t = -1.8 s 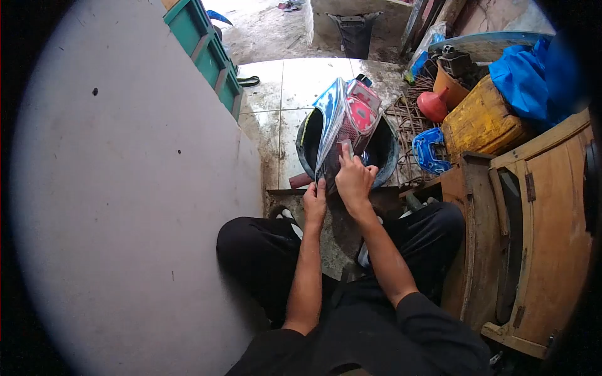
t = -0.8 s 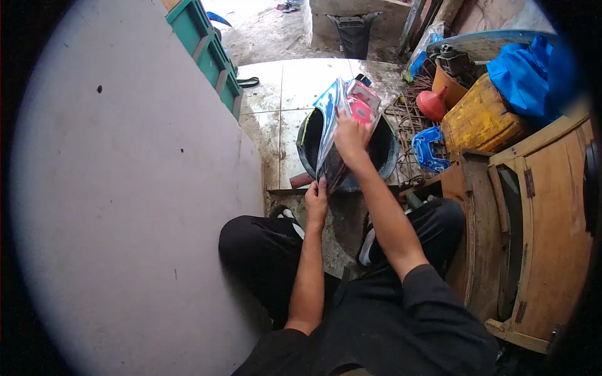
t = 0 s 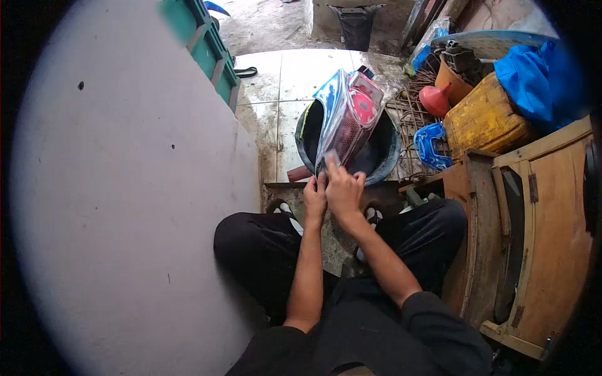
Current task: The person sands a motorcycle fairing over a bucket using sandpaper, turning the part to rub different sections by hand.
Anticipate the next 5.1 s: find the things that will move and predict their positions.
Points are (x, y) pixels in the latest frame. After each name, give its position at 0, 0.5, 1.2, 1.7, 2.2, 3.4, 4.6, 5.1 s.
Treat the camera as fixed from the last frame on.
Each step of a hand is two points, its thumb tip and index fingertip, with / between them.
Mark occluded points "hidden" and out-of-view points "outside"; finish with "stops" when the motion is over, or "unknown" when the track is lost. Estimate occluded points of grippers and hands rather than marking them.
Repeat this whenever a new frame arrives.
pink, blue and silver motorcycle fairing: (346, 117) (353, 115) (357, 110) (357, 112) (358, 109) (355, 111) stops
folded sandpaper piece: (331, 159) (326, 151) (320, 146) (327, 150) (337, 109) (336, 130) (330, 152) (321, 173)
left hand: (323, 173)/(327, 181) (325, 161)/(317, 155) (347, 147)/(322, 144) (336, 158)/(330, 143) (345, 115)/(336, 110) (342, 142)/(339, 124) (339, 164)/(333, 147) (331, 181)/(322, 166)
right hand: (328, 175)/(331, 157) (330, 179)/(331, 150) (347, 134)/(372, 118) (343, 135)/(371, 118) (341, 137)/(370, 120) (345, 137)/(368, 120) (349, 136)/(367, 120) (354, 135)/(372, 120)

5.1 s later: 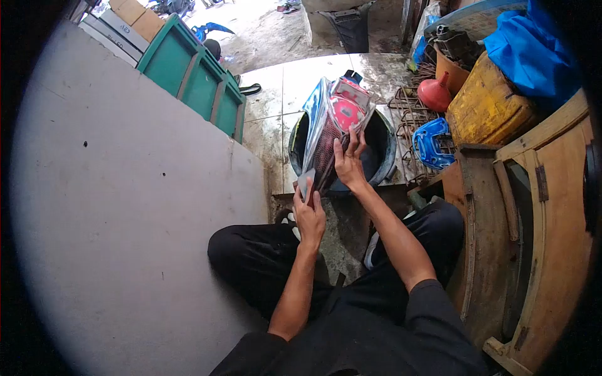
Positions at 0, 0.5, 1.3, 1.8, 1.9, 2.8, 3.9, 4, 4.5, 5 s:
pink, blue and silver motorcycle fairing: (335, 122) (336, 122) (334, 121) (335, 124) (333, 124) (329, 126) (328, 131) (327, 131) (327, 130) (319, 121)
folded sandpaper piece: (307, 184) (308, 169) (307, 180) (308, 188) (306, 180) (298, 171) (306, 213) (300, 218) (316, 204) (277, 167)
left hand: (317, 192)/(308, 177) (319, 179)/(310, 163) (318, 191)/(309, 176) (319, 194)/(308, 181) (315, 186)/(306, 174) (305, 175)/(299, 169) (312, 219)/(305, 207) (311, 220)/(305, 209) (329, 208)/(314, 195) (279, 168)/(277, 159)
right hand: (336, 144)/(355, 126) (332, 146)/(349, 125) (333, 145)/(356, 125) (333, 145)/(354, 127) (334, 144)/(355, 126) (335, 142)/(357, 127) (335, 142)/(357, 126) (336, 142)/(357, 127) (335, 142)/(357, 126) (341, 136)/(342, 135)

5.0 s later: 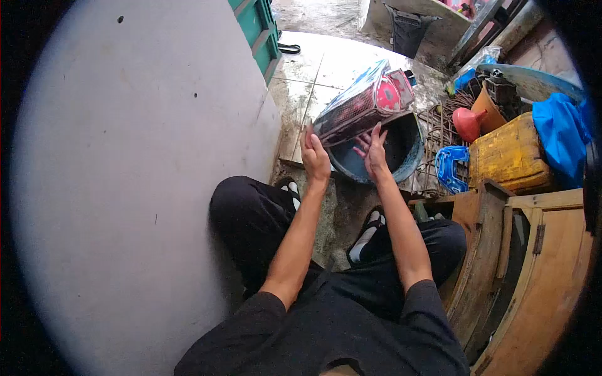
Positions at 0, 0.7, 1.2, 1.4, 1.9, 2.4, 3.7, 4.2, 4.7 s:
pink, blue and silver motorcycle fairing: (365, 103) (380, 112) (387, 109) (391, 100) (386, 117) (386, 113) (374, 112) (378, 112) (368, 116)
folded sandpaper piece: (309, 133) (336, 146) (343, 123) (343, 129) (347, 150) (347, 149) (354, 147) (351, 134) (352, 152)
left hand: (312, 134)/(311, 125) (338, 148)/(344, 136) (351, 116)/(352, 123) (346, 123)/(351, 124) (352, 148)/(350, 154) (358, 156)/(353, 144) (365, 166)/(356, 143) (359, 151)/(349, 130) (360, 170)/(355, 145)
right hand: (380, 126)/(376, 125) (402, 126)/(380, 116) (415, 126)/(391, 120) (419, 119)/(404, 140) (404, 136)/(393, 155) (401, 126)/(380, 124) (386, 114)/(375, 129) (389, 117)/(379, 135) (373, 119)/(362, 130)

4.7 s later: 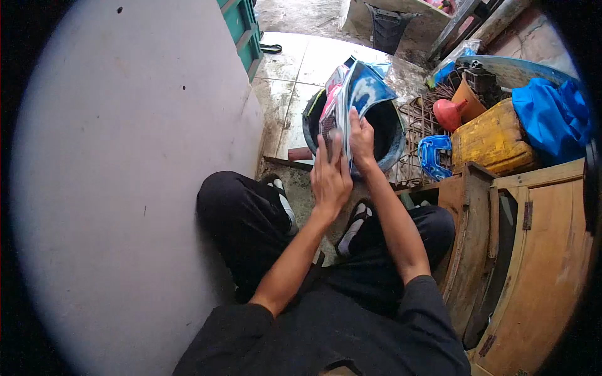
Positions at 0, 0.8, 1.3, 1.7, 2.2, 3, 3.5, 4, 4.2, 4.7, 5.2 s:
folded sandpaper piece: (335, 141) (336, 171) (340, 152) (339, 132) (339, 131) (343, 126) (345, 123) (345, 125) (340, 143) (338, 131) (337, 116)
left hand: (344, 158)/(337, 135) (341, 190)/(338, 168) (347, 167)/(344, 146) (347, 148)/(343, 127) (348, 147)/(344, 126) unknown
right hand: (355, 110)/(344, 121) (362, 114)/(352, 128) (366, 112)/(356, 128) (362, 109)/(351, 124) (363, 112)/(352, 120) (367, 113)/(356, 128) (369, 114)/(359, 130) (369, 113)/(358, 128) (365, 111)/(353, 123) stops

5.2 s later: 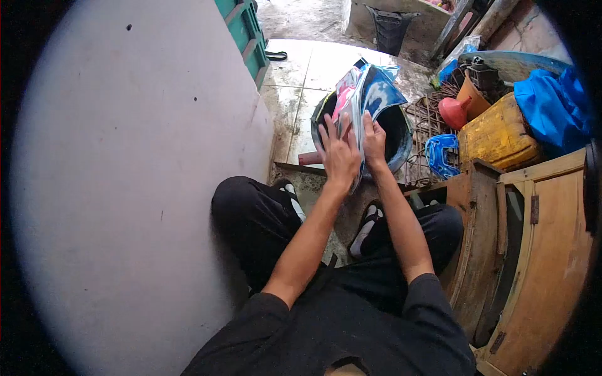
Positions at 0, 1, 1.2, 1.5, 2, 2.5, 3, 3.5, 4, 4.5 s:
folded sandpaper piece: (344, 120) (351, 127) (346, 121) (349, 137) (347, 145) (328, 154) (345, 130) hidden hidden hidden
left hand: (353, 133)/(346, 115) (357, 143)/(351, 123) (352, 131)/(346, 113) (358, 155)/(350, 135) (356, 158)/(349, 140) (336, 156)/(320, 143) (348, 134)/(341, 119) (355, 127)/(340, 110) (364, 163)/(352, 139) unknown

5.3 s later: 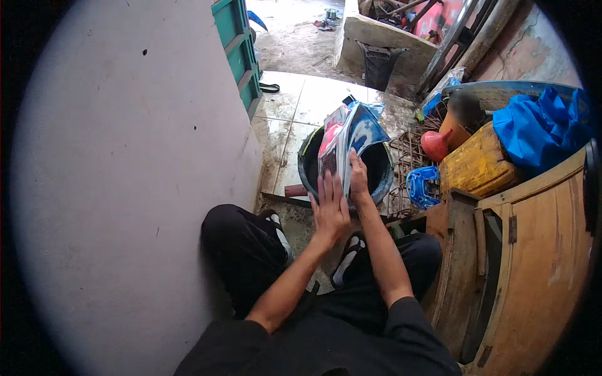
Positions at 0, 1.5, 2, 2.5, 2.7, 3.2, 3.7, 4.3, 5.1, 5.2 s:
left hand: (344, 199)/(336, 174) (343, 161)/(333, 139) (346, 178)/(336, 154) (346, 209)/(339, 185) (342, 155)/(330, 135) (347, 195)/(335, 171) (347, 225)/(337, 202) unknown

